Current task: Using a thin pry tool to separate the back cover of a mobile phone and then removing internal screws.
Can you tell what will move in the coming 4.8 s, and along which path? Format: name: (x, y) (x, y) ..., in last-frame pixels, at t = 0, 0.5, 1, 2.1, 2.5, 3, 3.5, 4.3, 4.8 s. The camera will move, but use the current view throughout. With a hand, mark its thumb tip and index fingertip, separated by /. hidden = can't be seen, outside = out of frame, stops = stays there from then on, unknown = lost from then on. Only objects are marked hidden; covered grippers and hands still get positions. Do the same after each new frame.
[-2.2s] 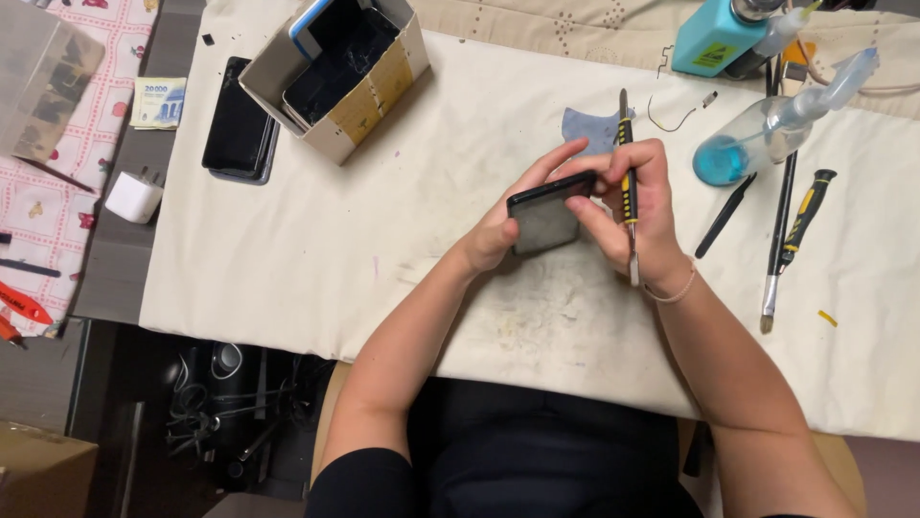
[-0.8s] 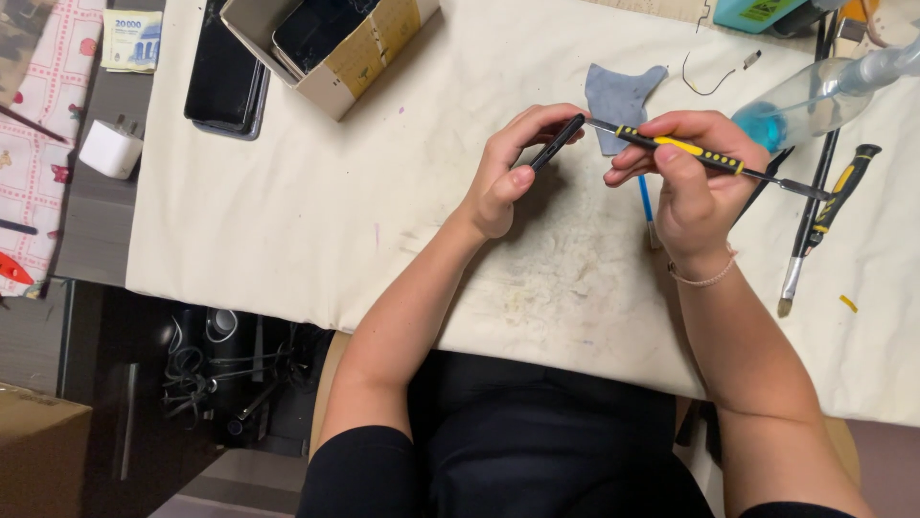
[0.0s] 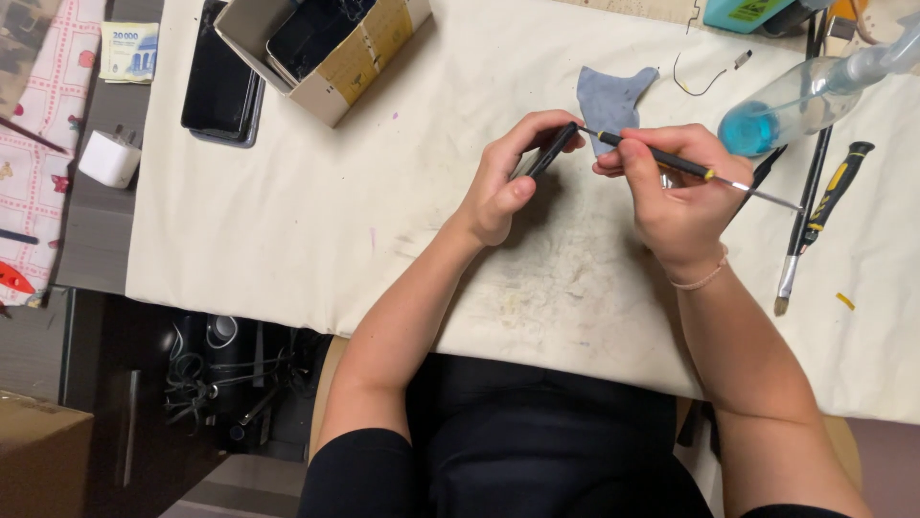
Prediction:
black smartphone with cracked screen: (551, 151) (549, 147) (548, 149) (551, 152) (556, 158) (556, 159) (557, 163) (562, 169) (557, 163)
black phone back cover: (555, 152) (552, 150) (552, 150) (554, 153) (560, 159) (560, 160) (561, 166) (566, 172) (561, 166)
yellow and black metal pry tool: (664, 157) (663, 169) (664, 170) (663, 181) (667, 185) (664, 203) (664, 198) (673, 197) (642, 227)
left hand: (531, 177)/(576, 128) (527, 170)/(575, 125) (529, 171)/(573, 127) (533, 184)/(589, 124) (539, 194)/(590, 128) (536, 191)/(584, 127) (542, 199)/(587, 131) (536, 180)/(590, 136) (528, 168)/(585, 127)
right hand: (627, 135)/(628, 138) (633, 149)/(623, 150) (636, 155)/(626, 140) (601, 158)/(603, 147) (600, 156)/(613, 156) (592, 173)/(592, 171) (589, 171)/(599, 171) (589, 172)/(600, 179) (568, 197)/(576, 195)

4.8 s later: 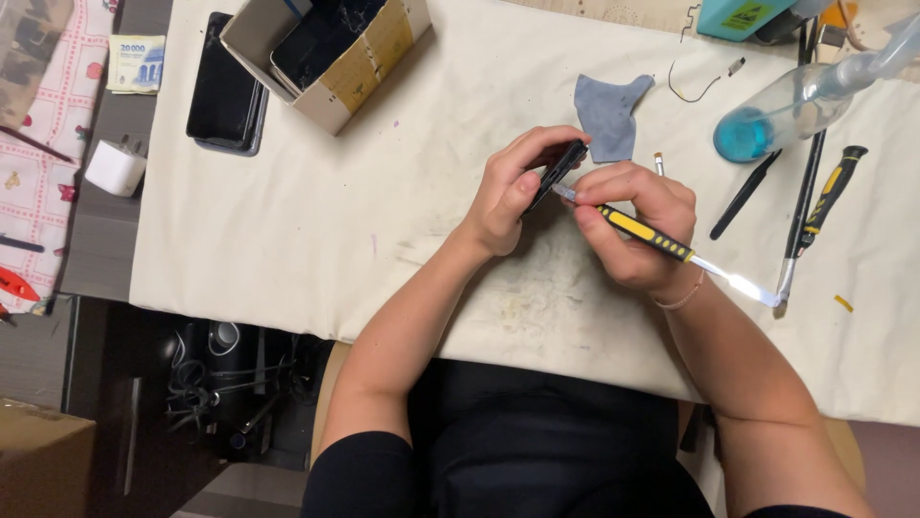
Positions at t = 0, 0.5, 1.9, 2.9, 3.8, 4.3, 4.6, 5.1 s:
yellow and black metal pry tool: (643, 232) (645, 232) (633, 244) (629, 253) (616, 207) (613, 213) (616, 211) (610, 216)
left hand: (530, 174)/(585, 135) (538, 181)/(588, 140) (536, 174)/(589, 136) (532, 168)/(588, 132) (559, 204)/(569, 119) (578, 201)/(580, 123) (578, 202)/(586, 119) (581, 217)/(581, 124)
right hand: (569, 203)/(577, 201) (565, 206)/(575, 207) (560, 212)/(569, 213) (563, 222)/(565, 220) (551, 210)/(563, 171) (552, 209)/(568, 182) (553, 204)/(571, 177) (550, 214)/(568, 183)

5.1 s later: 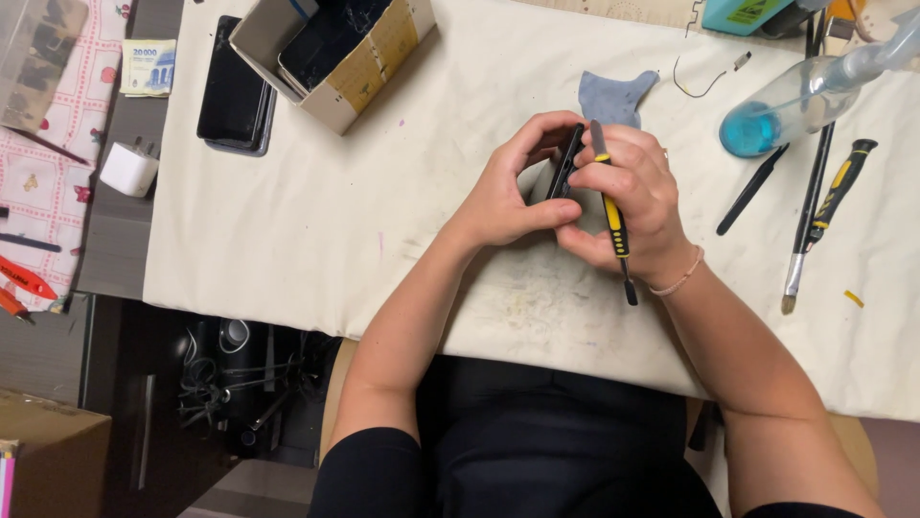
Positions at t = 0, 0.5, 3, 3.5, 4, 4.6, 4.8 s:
black smartphone with cracked screen: (565, 161) (564, 161) (523, 136) (514, 143) (523, 135) (507, 140) (504, 130)
black phone back cover: (571, 163) (571, 162) (477, 134) stops
yellow and black metal pry tool: (612, 211) (622, 194) hidden hidden hidden outside outside
left hand: (583, 213)/(584, 120) (579, 218)/(584, 114) (480, 87)/(566, 113) (476, 94)/(560, 116) (478, 106)/(569, 102) (452, 111)/(554, 110) (465, 104)/(545, 88)
right hand: (553, 210)/(570, 180) (552, 205)/(583, 158) unknown

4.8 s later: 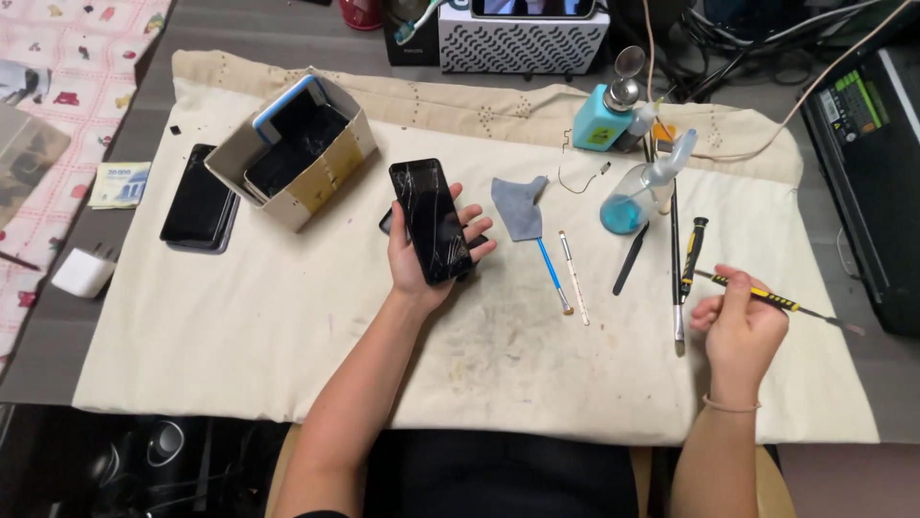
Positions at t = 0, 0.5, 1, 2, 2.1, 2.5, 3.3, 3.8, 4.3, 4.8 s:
black smartphone with cracked screen: (430, 220) (422, 212) (425, 211) (429, 210) (440, 210) (461, 224) (472, 220) (469, 227) (474, 214) (474, 214)
black phone back cover: (388, 223) (388, 223) (462, 266) (771, 280) stops
yellow and black metal pry tool: (762, 295) (722, 303) (722, 303) (722, 303) (722, 303) (722, 303) (730, 302) (693, 268) (532, 252) (533, 268)
black phone battery: hidden hidden (430, 226) (438, 222) (448, 224) (463, 239) (478, 234) (472, 235) (479, 224) (479, 224)
clear spray bottle with blue liquid: (637, 197) (637, 197) (637, 197) (637, 197) (644, 177) (761, 157) (735, 177) stops
left hand: (397, 202)/(459, 189) (372, 197)/(456, 185) (374, 186)/(414, 179) (397, 188)/(456, 176) (408, 185)/(465, 177) (424, 184)/(497, 205) (440, 194)/(489, 208) (481, 233)/(421, 172) (480, 272)/(433, 178) (482, 273)/(434, 179)
right hand: (744, 275)/(725, 284) (761, 285)/(765, 290) (452, 279)/(469, 231) (616, 215)/(702, 171) (607, 200)/(676, 154) (733, 152)/(821, 128) (735, 293)/(753, 265) (693, 271)/(711, 257) (512, 242)/(499, 234) (510, 262)/(498, 257)

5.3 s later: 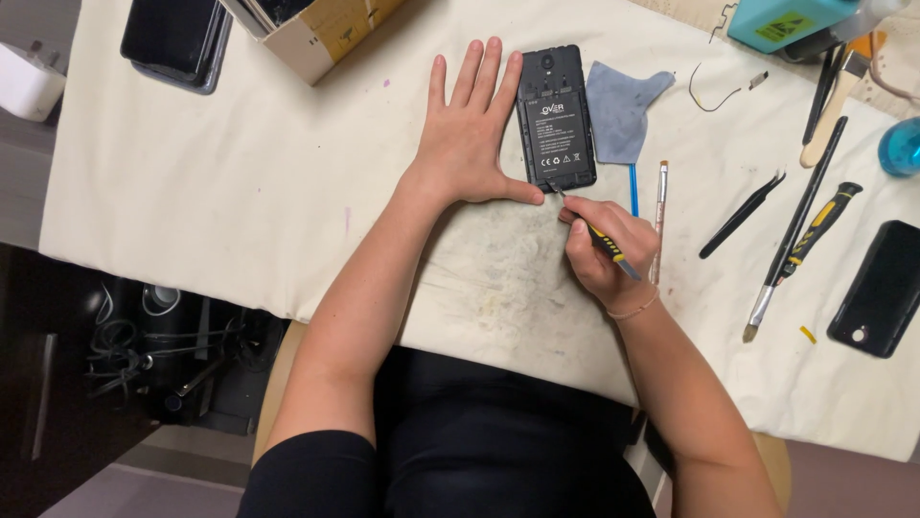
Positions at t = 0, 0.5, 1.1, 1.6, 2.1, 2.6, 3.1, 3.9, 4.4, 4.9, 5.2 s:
yellow and black metal pry tool: (604, 242) (615, 228) (604, 234) (590, 218) (646, 212) (665, 215) (647, 195) (677, 192) (653, 197) (627, 196) (606, 206)
left hand: (544, 203)/(515, 55) (545, 203)/(511, 54) (547, 200)/(509, 53) (547, 199)/(511, 52) (519, 161)/(509, 51) (503, 148)/(501, 136) (516, 138)/(507, 138) (388, 56)/(410, 11) (368, 22)/(363, 57) (469, 63)/(450, 18) (545, 201)/(543, 62)
right hand: (582, 217)/(567, 202) (591, 208)/(577, 198) (576, 206)/(562, 201) (583, 201)/(566, 186) (634, 181)/(634, 160) (654, 182)/(663, 180) (640, 182)/(639, 162) (655, 180)/(710, 146) (631, 187)/(662, 178) (616, 185)/(603, 177) (592, 194)/(580, 187)

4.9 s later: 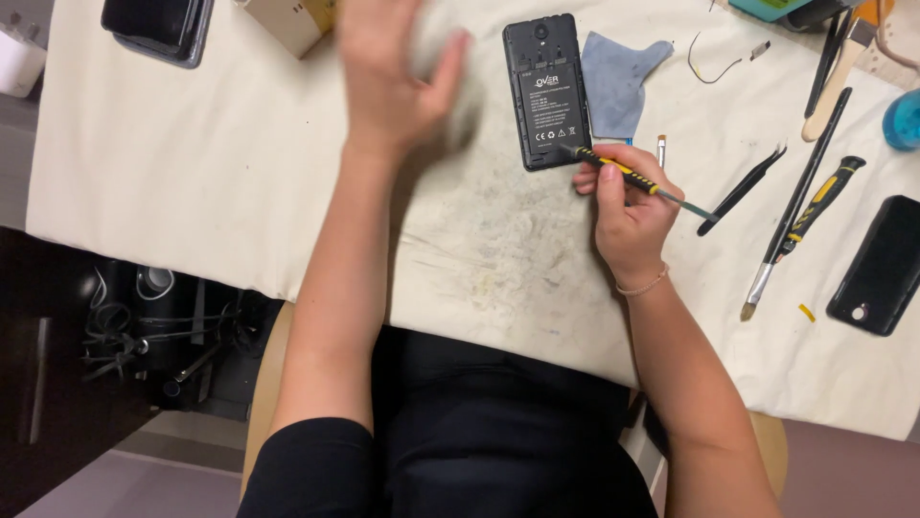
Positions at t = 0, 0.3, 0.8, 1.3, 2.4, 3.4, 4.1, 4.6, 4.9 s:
black smartphone with cracked screen: (546, 92) (546, 92) (546, 92) (546, 92) (546, 92) (561, 136) (577, 165) stops
yellow and black metal pry tool: (622, 171) (600, 178) (586, 217) (594, 220) (762, 129) (760, 169) stops
black phone battery: (551, 108) (551, 108) (551, 108) (560, 103) (454, 53) stops
grey-blue cleaning cloth: (617, 81) (617, 81) (617, 81) (617, 81) (617, 81) (617, 81) (624, 145) (587, 175) (586, 187)
left hand: (458, 32)/outside (540, 180)/(536, 33) (543, 176)/(514, 30) (542, 176)/(515, 29) (415, 71)/(450, 51) (544, 203)/(556, 72) (578, 229)/(591, 89) (586, 193)/(603, 173) (589, 172)/(579, 195)
right hand: (612, 161)/(598, 153) (587, 171)/(575, 164) (561, 191)/(550, 179) (573, 192)/(563, 176) (723, 133)/(737, 176) (670, 179)/(671, 176) (649, 161)/(661, 146) (629, 174)/(634, 164) (624, 176)/(626, 171)

